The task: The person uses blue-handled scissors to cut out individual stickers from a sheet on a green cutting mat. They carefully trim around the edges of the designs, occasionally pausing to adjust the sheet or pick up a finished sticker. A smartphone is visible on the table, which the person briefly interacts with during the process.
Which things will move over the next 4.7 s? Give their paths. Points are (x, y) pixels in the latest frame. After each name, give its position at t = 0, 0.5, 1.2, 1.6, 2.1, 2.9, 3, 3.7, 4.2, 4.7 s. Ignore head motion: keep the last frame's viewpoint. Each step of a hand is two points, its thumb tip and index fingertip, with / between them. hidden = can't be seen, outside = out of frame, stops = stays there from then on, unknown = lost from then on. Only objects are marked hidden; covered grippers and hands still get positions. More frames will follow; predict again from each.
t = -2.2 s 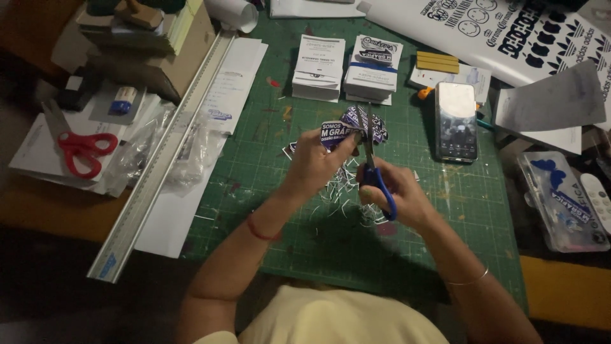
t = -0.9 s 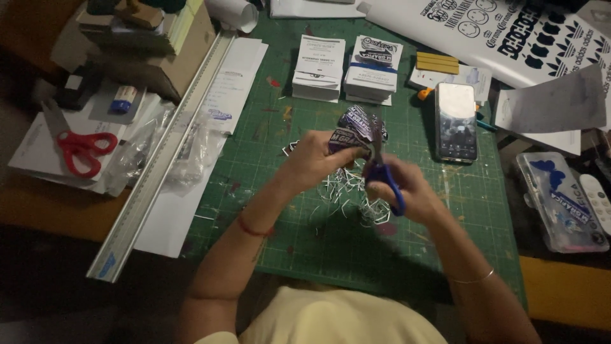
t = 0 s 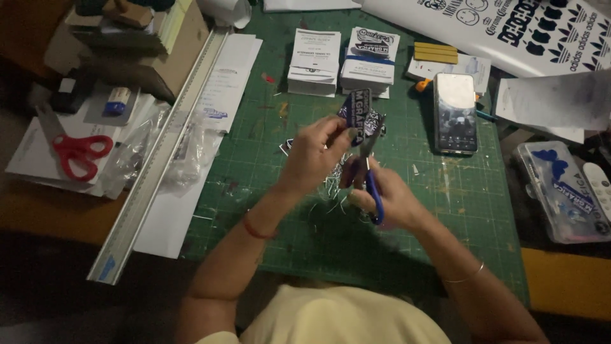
blue-handled scissors: (368, 169) (370, 166) (373, 165) (372, 163) (374, 161) (374, 163) (376, 164) (376, 165) (375, 168) (381, 166)
purple logo sticker: (361, 116) (365, 119) (365, 123) (364, 120) (367, 124) (360, 138) (361, 140) (361, 146) (360, 153) (370, 149)
left hand: (354, 138)/(354, 133) (358, 137)/(357, 136) (361, 141)/(360, 142) (360, 140)/(359, 140) (359, 147)/(357, 152) (359, 142)/(362, 145) (362, 140)/(366, 144) (358, 145)/(360, 154) (358, 146)/(354, 158) (364, 145)/(368, 161)
right hand: (344, 200)/(353, 192) (344, 196)/(346, 184) (348, 191)/(351, 187) (353, 190)/(351, 179) (351, 188)/(352, 180) (354, 197)/(356, 186) (353, 196)/(354, 186) (363, 203)/(360, 192) (359, 206)/(359, 193) (361, 197)/(359, 186)

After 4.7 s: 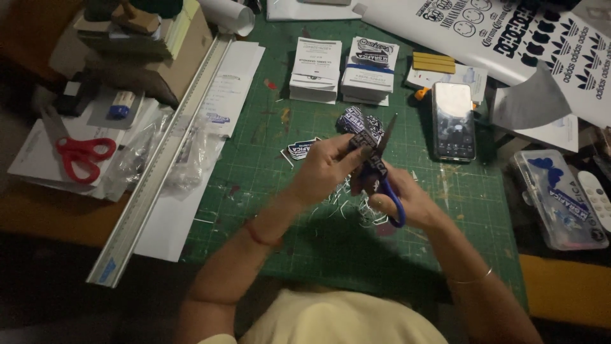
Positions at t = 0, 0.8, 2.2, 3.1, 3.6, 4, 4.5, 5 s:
blue-handled scissors: (381, 171) (378, 174) (374, 174) (412, 138) (426, 134) (423, 133) (417, 134) (416, 135)
purple logo sticker: (369, 155) (364, 166) (359, 178) (361, 126) (369, 129) (364, 123) stops
purple logo sticker: (302, 149) (302, 149) (302, 149) (302, 149) (302, 149) (302, 149) (327, 146) (334, 145)
left hand: (364, 151)/(368, 166) (361, 157)/(351, 173) (358, 175)/(350, 184) (312, 137)/(307, 131) (350, 121)/(358, 110) (339, 118)/(346, 91) (315, 156)/(319, 138) (316, 155)/(315, 138)
right hand: (361, 201)/(359, 191) (362, 212)/(358, 196) (360, 207)/(357, 195) (395, 157)/(391, 155) (405, 147)/(403, 147) (403, 147)/(401, 148) (397, 149)/(394, 148) (396, 152)/(393, 149)

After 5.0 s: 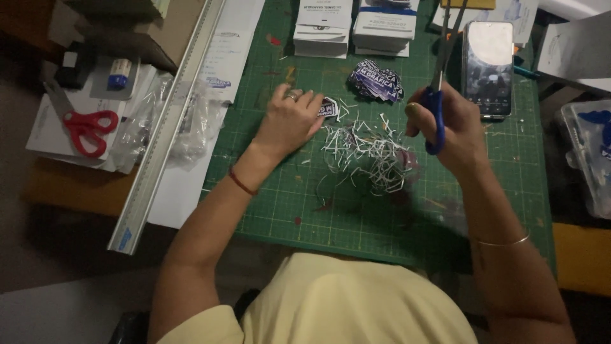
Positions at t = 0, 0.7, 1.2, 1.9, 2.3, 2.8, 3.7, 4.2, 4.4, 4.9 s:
blue-handled scissors: (436, 90) (459, 85) (394, 117) (380, 134) (382, 135) (381, 133) (387, 128) (381, 141) stops
purple logo sticker: (323, 108) (394, 102) (348, 95) (346, 99) (345, 101) (345, 102) (345, 106) (334, 106) (331, 107) (330, 110)
left hand: (324, 118)/(322, 99) (405, 120)/(381, 53) (362, 101)/(361, 125) (363, 95)/(368, 115) (369, 98)/(368, 117) (368, 98)/(372, 104) (373, 107)/(373, 125) (360, 117)/(351, 133) (362, 120)/(352, 134) (354, 126)/(353, 138)
right hand: (412, 111)/(409, 108) (416, 105)/(433, 84) (368, 137)/(369, 134) (353, 162)/(361, 156) (355, 165)/(358, 156) (357, 161)/(357, 154) (360, 157)/(360, 151) (358, 176)/(361, 162) (360, 176)/(359, 160) (366, 170)/(364, 162)

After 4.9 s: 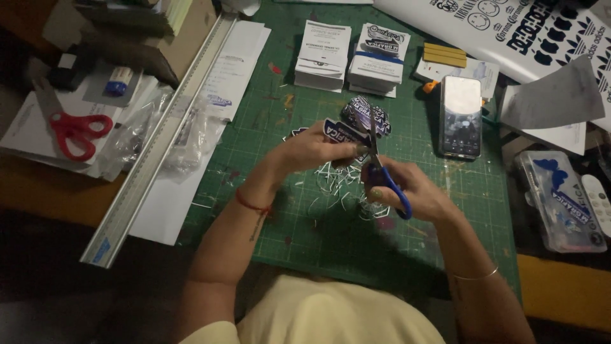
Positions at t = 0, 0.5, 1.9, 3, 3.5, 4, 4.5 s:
blue-handled scissors: (378, 165) (388, 156) (378, 161) (379, 160) (376, 160) (376, 158) (393, 156)
purple logo sticker: (347, 135) (354, 151) (381, 119) (384, 118) stops
left hand: (361, 151)/(358, 162) (364, 172)/(364, 174) (367, 128)/(367, 127) (367, 126)/(368, 131) (365, 129)/(364, 137) (365, 127)/(365, 137) (380, 134)/(377, 156)
right hand: (367, 193)/(364, 185) (379, 180)/(373, 176) (352, 189)/(357, 181) (363, 184)/(356, 184) (365, 188)/(362, 180) (367, 189)/(362, 178) (369, 181)/(367, 176)

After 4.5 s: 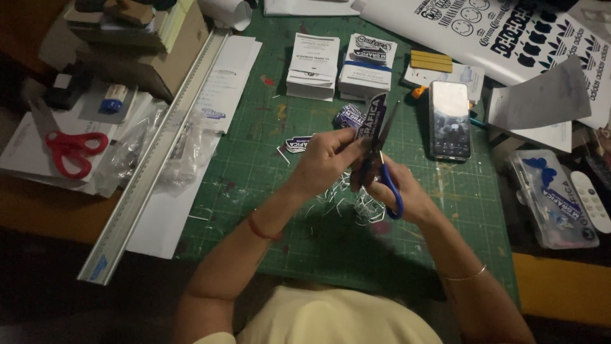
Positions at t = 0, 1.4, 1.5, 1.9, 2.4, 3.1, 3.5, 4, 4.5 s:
blue-handled scissors: (381, 161) (389, 156) (390, 156) (400, 149) (420, 137) (380, 162) (380, 162) (380, 161) (374, 163)
purple logo sticker: (372, 124) (379, 131) (380, 130) (387, 144) (381, 165) (364, 133) (365, 134) (366, 133) (357, 135)
left hand: (367, 141)/(365, 161) (374, 152)/(373, 175) (375, 154)/(373, 176) (382, 159)/(378, 177) (374, 182)/(367, 192) (362, 138)/(362, 155) (365, 137)/(367, 154) (363, 138)/(365, 157) (357, 141)/(350, 160)
right hand: (358, 187)/(357, 182) (353, 183)/(359, 180) (356, 181)/(362, 181) (378, 170)/(376, 168) (399, 149)/(397, 152) (355, 190)/(357, 186) (352, 187)/(355, 180) (356, 184)/(358, 181) (357, 196)/(355, 188)

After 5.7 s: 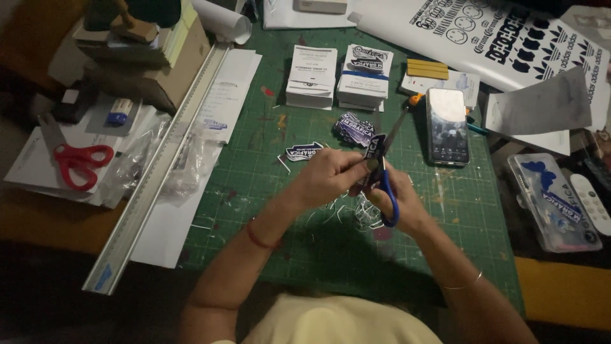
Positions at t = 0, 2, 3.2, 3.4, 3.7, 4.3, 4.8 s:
blue-handled scissors: (382, 170) (423, 144) (364, 173) stops
purple logo sticker: (373, 159) (374, 158) (338, 137) (341, 140) (343, 140) (341, 149) (336, 142)
left hand: (373, 168)/(361, 190) outside (352, 141)/(351, 160) (355, 142)/(352, 163) (357, 145)/(351, 165) (362, 143)/(359, 163) (356, 148)/(352, 167)
right hand: (361, 195)/(355, 188) (398, 154)/(397, 156) (341, 202)/(344, 189) (340, 203)/(345, 192) (343, 203)/(344, 192) (349, 193)/(350, 191) (354, 198)/(353, 195)

